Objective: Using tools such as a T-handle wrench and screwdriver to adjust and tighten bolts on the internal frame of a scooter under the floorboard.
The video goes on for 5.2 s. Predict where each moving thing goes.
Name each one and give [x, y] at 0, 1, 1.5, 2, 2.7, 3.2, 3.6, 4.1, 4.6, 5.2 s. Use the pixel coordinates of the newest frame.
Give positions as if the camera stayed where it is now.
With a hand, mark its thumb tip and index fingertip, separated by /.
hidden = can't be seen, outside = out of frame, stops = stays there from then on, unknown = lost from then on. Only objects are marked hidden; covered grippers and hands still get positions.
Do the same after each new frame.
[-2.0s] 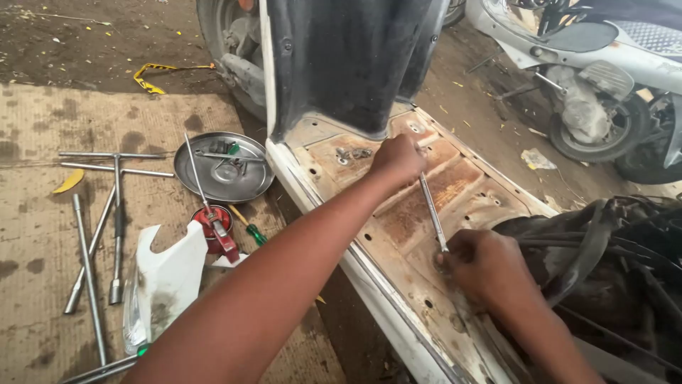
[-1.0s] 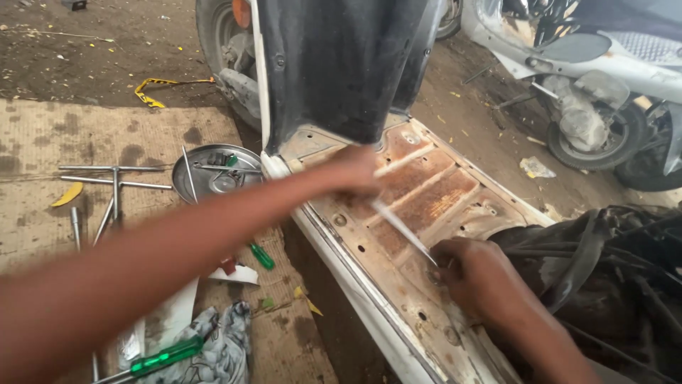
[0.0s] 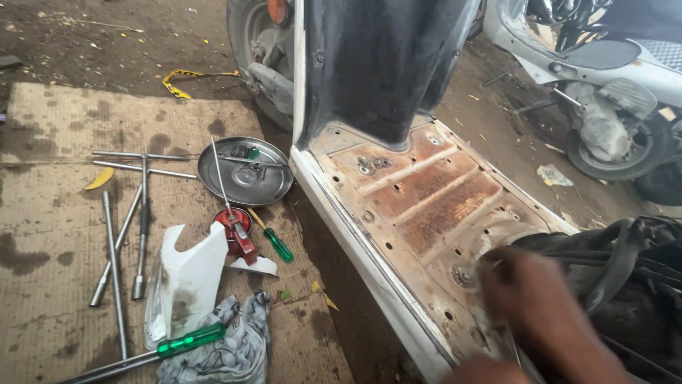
silver ring spanner: [514, 347] [514, 339] [492, 309] [466, 291] [446, 214] [437, 218] [427, 301] [495, 330] [461, 211] [435, 282]
left hand: [511, 373]/[491, 374] [455, 291]/[450, 284] [455, 284]/[453, 277] [453, 285]/[451, 279] [467, 202]/[453, 210] [437, 167]/[417, 171] [453, 206]/[442, 221] [441, 233]/[442, 232] [415, 227]/[420, 223] [347, 228]/[352, 226]
right hand: [480, 269]/[487, 256] [506, 254]/[509, 251] [489, 246]/[489, 246] [494, 251]/[489, 258] [464, 270]/[468, 269] [462, 273]/[466, 267] [471, 299]/[453, 275] [490, 298]/[469, 271] [461, 271]/[468, 266] [477, 293]/[450, 278]

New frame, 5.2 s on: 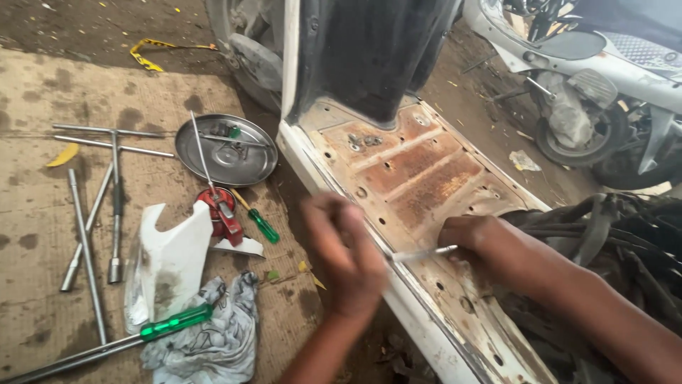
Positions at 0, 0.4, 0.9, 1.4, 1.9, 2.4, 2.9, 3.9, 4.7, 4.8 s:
silver ring spanner: [424, 254] [430, 193] [451, 184] [454, 310] [445, 188] [432, 189] [488, 275] [406, 220] [439, 179] [442, 175]
left hand: [344, 197]/[347, 196] [335, 189]/[330, 189] [344, 195]/[331, 185] [346, 195]/[333, 186] [346, 194]/[333, 185] [350, 194]/[337, 185] [364, 184]/[358, 179] [373, 188]/[364, 176] [315, 154]/[318, 157] [313, 154]/[317, 156]
right hand: [464, 263]/[438, 250] [460, 238]/[453, 230] [449, 239]/[458, 243] [466, 264]/[456, 261] [451, 235]/[457, 236] [446, 231]/[453, 233] [486, 254]/[470, 254] [447, 231]/[444, 230] [443, 224]/[451, 227] [443, 223]/[452, 226]

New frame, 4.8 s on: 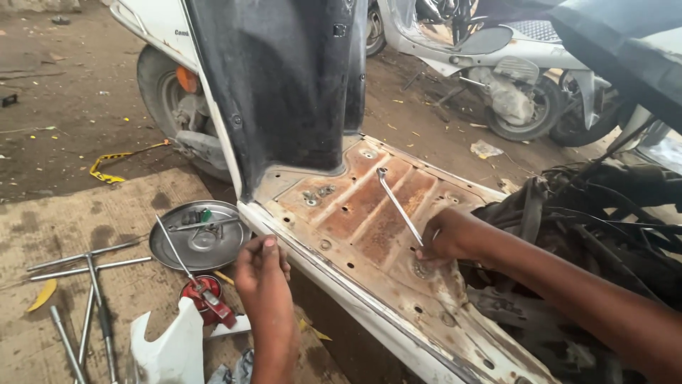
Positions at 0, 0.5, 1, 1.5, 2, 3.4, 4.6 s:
silver ring spanner: [402, 211] [434, 317] [390, 219] [392, 209] [378, 229] [403, 224] [425, 274]
left hand: [269, 241]/[274, 240] [255, 243]/[261, 243] [244, 246]/[251, 245] [241, 248]/[248, 248] [252, 245]/[260, 244] [255, 251]/[263, 251] [249, 251]/[257, 250]
right hand: [416, 257]/[426, 256] [436, 275]/[436, 278] [419, 261]/[425, 258] [425, 257]/[425, 250] [421, 262]/[419, 254] [420, 257]/[426, 256] [430, 271]/[433, 269]

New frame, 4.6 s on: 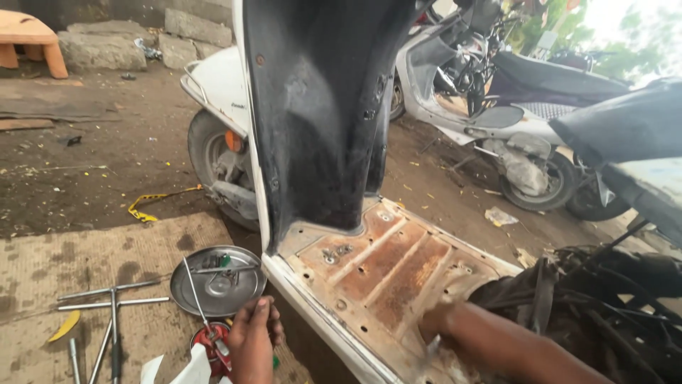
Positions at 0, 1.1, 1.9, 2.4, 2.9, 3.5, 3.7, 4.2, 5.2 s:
silver ring spanner: [432, 348] [393, 296] [394, 288] [436, 336] [422, 354] [394, 286] [389, 293] [430, 339] [380, 308]
left hand: [262, 303]/[269, 302] [267, 301]/[272, 301] [263, 303]/[272, 305] [262, 301]/[271, 301] [261, 302]/[271, 302] [262, 303]/[272, 304] [262, 302]/[273, 304] [259, 300]/[268, 300] [275, 302]/[285, 305]
right hand: [437, 345]/[439, 343] [430, 333]/[429, 326] [420, 325]/[428, 322] [442, 339]/[430, 340] [432, 340]/[434, 345] [425, 330]/[432, 324] [431, 330]/[428, 326] [440, 340]/[432, 343] [427, 333]/[432, 330]

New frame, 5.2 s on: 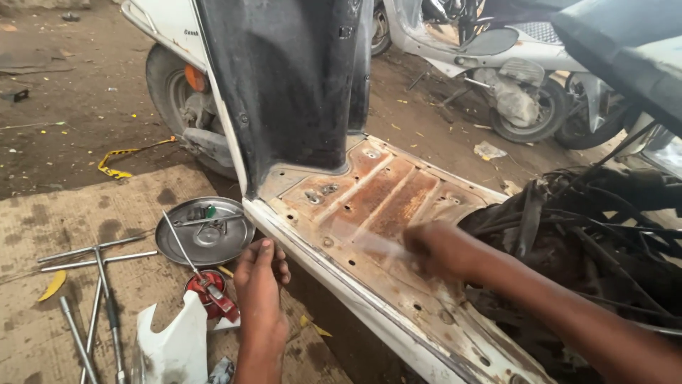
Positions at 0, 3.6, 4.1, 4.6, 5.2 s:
silver ring spanner: [373, 243] hidden hidden [324, 219] [324, 219]
large T-handle socket wrench: [80, 343] hidden [64, 349] [64, 322] [423, 231]
long green-handled screwdriver: hidden hidden outside outside [478, 141]
left hand: [266, 242]/[277, 244] [389, 210]/[376, 208] outside [104, 353]/[104, 361] [338, 239]/[292, 222]

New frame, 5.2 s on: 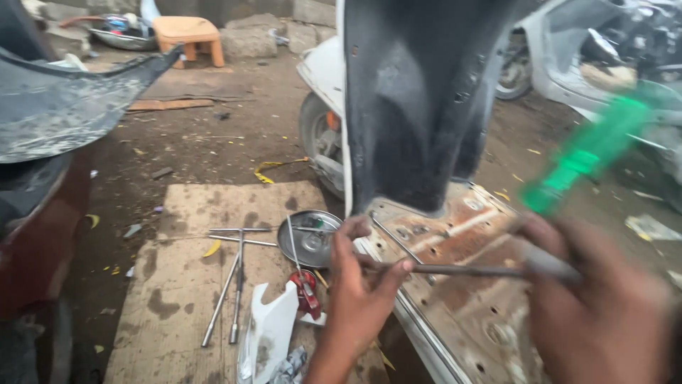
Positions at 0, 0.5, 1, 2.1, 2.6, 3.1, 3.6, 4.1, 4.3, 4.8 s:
large T-handle socket wrench: [469, 271] [410, 279] [475, 213] [453, 189] [459, 193] [472, 188] [449, 189] [463, 178] [453, 184] [454, 188]
long green-handled screwdriver: [538, 203] [277, 216] [261, 306] [261, 306] [261, 306] [261, 306] [261, 306] hidden hidden hidden
left hand: [405, 264]/[370, 241] [304, 237]/[324, 255] [316, 300]/[316, 265] [413, 265]/[416, 258] [524, 36]/[545, 33] [555, 60]/[555, 112] [490, 66]/[510, 81] [505, 49]/[518, 48] [525, 66]/[533, 39] [535, 60]/[493, 71]
right hand: [512, 259]/[518, 223] [483, 216]/[484, 200] [514, 98]/[514, 82] [480, 73]/[483, 77] [489, 86]/[499, 79] [515, 90]/[504, 116] [488, 82]/[479, 108] [535, 62]/[492, 90] [550, 64]/[515, 66] [527, 77]/[528, 83]

